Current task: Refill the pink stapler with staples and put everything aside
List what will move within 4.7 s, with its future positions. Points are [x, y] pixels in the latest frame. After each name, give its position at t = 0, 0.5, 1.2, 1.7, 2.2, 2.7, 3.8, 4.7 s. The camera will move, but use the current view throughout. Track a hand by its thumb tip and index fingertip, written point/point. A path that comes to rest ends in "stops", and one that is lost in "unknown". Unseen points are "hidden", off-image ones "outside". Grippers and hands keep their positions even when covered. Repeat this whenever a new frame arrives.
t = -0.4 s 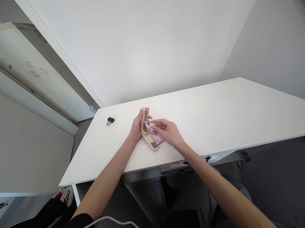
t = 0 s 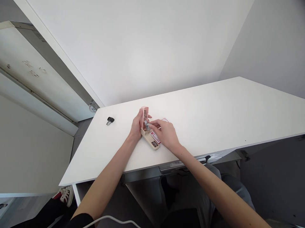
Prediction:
pink stapler: [147, 130] [146, 130] [146, 130] [139, 126] [151, 121] [159, 122] [196, 114] [187, 119]
red and white staple boxes: [158, 132] [158, 132] [158, 132] [158, 132] [158, 132] [158, 132] [164, 129] [169, 124]
left hand: [141, 108]/[147, 116] [140, 108]/[146, 114] [139, 108]/[145, 115] [127, 109]/[134, 112] [145, 110]/[152, 112] [157, 116]/[160, 116] [170, 148]/[168, 118] [169, 135]/[164, 115]
right hand: [150, 126]/[148, 125] [148, 128]/[150, 130] [148, 126]/[152, 130] [143, 141]/[148, 131] [156, 123]/[158, 122] [161, 125]/[161, 122] [197, 120]/[202, 118] [188, 127]/[194, 126]

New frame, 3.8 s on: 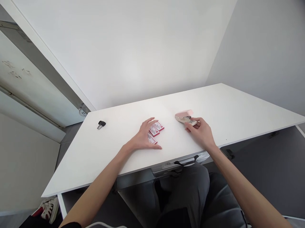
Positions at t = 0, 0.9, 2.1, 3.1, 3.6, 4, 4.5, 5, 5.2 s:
pink stapler: [184, 117] [177, 122] [178, 122] [178, 122] [177, 122] [177, 123] stops
red and white staple boxes: [154, 131] [157, 128] [149, 126] [131, 125] [122, 126] [121, 129] stops
left hand: [161, 150]/[159, 121] [161, 138]/[156, 118] [151, 128]/[151, 120] [134, 128]/[132, 120] [125, 127]/[120, 121] [159, 138]/[158, 128] [174, 132]/[166, 116] [141, 133]/[138, 125] [112, 127]/[110, 124]
right hand: [186, 123]/[190, 120] [178, 130]/[183, 128] [180, 129]/[185, 128] [180, 129]/[185, 128] [179, 130]/[184, 129] [178, 131]/[183, 129] [181, 129]/[179, 130] [185, 125]/[184, 130] [186, 125]/[184, 130]

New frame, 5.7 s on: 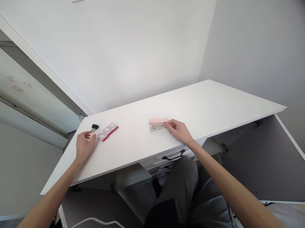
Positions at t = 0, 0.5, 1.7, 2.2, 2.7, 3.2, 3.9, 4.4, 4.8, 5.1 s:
red and white staple boxes: [108, 132] [108, 132] [138, 132] [137, 133] [138, 130] [143, 130] [147, 132] [151, 132] stops
right hand: [166, 123]/[166, 128] [165, 122]/[166, 127] [160, 131]/[162, 126] [157, 137]/[160, 129] [157, 136]/[160, 131] [157, 135]/[160, 131] [158, 131]/[160, 132] [158, 131]/[160, 130] stops

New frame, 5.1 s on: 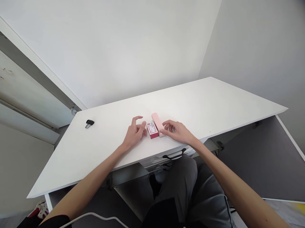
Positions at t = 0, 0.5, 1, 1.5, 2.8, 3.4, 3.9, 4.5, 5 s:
pink stapler: [158, 124] [156, 123] [156, 123] [156, 122] [162, 119] stops
red and white staple boxes: [152, 130] [152, 130] [152, 130] [152, 129] [158, 126] stops
left hand: [145, 122]/[143, 119] [126, 118]/[125, 117] [126, 120]/[126, 119] [126, 120]/[126, 118] [126, 121]/[126, 120] [115, 126]/[115, 123] [101, 127]/[90, 121] [101, 125]/[91, 119] [100, 125]/[93, 119]
right hand: [160, 130]/[162, 127] [157, 130]/[164, 116] [149, 135]/[160, 118] [150, 134]/[161, 119] [155, 131]/[167, 117] stops

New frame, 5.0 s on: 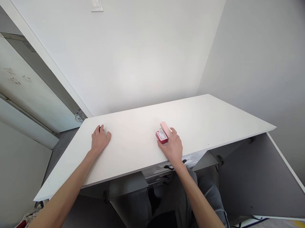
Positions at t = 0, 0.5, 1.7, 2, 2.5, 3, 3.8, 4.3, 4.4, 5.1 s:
pink stapler: [166, 130] [164, 129] [164, 129] [164, 129] [165, 129] [165, 129] [165, 129] [165, 129] [166, 128] [181, 119]
red and white staple boxes: [162, 136] [160, 135] [160, 135] [161, 136] [160, 136] [161, 135] [161, 135] [161, 136] [163, 134] [177, 125]
small black staple remover: [101, 129] [101, 129] [103, 129] [104, 129] [104, 129] [104, 129] [104, 129] [104, 130] [105, 129] [144, 124]
left hand: [109, 132]/[102, 126] [107, 132]/[104, 126] [107, 133]/[105, 127] [107, 132]/[105, 127] [107, 132]/[105, 127] [107, 132]/[105, 128] [105, 132]/[105, 127] [106, 133]/[106, 127] [106, 133]/[106, 127] [144, 132]/[146, 120]
right hand: [161, 140]/[170, 129] [160, 139]/[169, 129] [160, 139]/[168, 128] [160, 140]/[168, 128] [160, 140]/[168, 128] [160, 140]/[168, 129] [160, 139]/[168, 129] [161, 139]/[168, 128] [162, 138]/[170, 127] [177, 129]/[185, 120]

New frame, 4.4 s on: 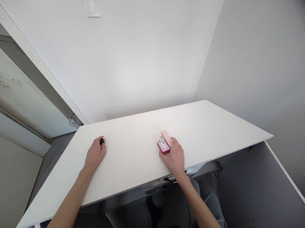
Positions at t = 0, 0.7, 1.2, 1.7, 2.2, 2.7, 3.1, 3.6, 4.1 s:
pink stapler: [167, 139] [182, 129] [185, 128] [185, 129] [184, 128] [184, 128] [185, 128] hidden hidden
red and white staple boxes: [163, 146] [178, 135] [181, 134] [180, 135] [180, 135] [180, 134] [181, 134] hidden hidden
small black staple remover: [102, 141] [144, 135] [172, 131] [173, 130] [174, 129] [175, 128] [175, 128] [178, 128] [180, 127]
left hand: [104, 144]/[103, 137] [144, 143]/[146, 130] [166, 137]/[171, 124] [167, 140]/[172, 132] [169, 139]/[172, 129] [171, 138]/[171, 127] [150, 142]/[150, 133] [146, 143]/[146, 136] [146, 143]/[146, 136]
right hand: [163, 150]/[171, 138] [178, 139]/[186, 129] [179, 138]/[187, 128] [179, 139]/[187, 129] [179, 138]/[187, 129] [179, 138]/[187, 129] [179, 138]/[188, 128] [169, 129]/[174, 120] [179, 126]/[181, 122]

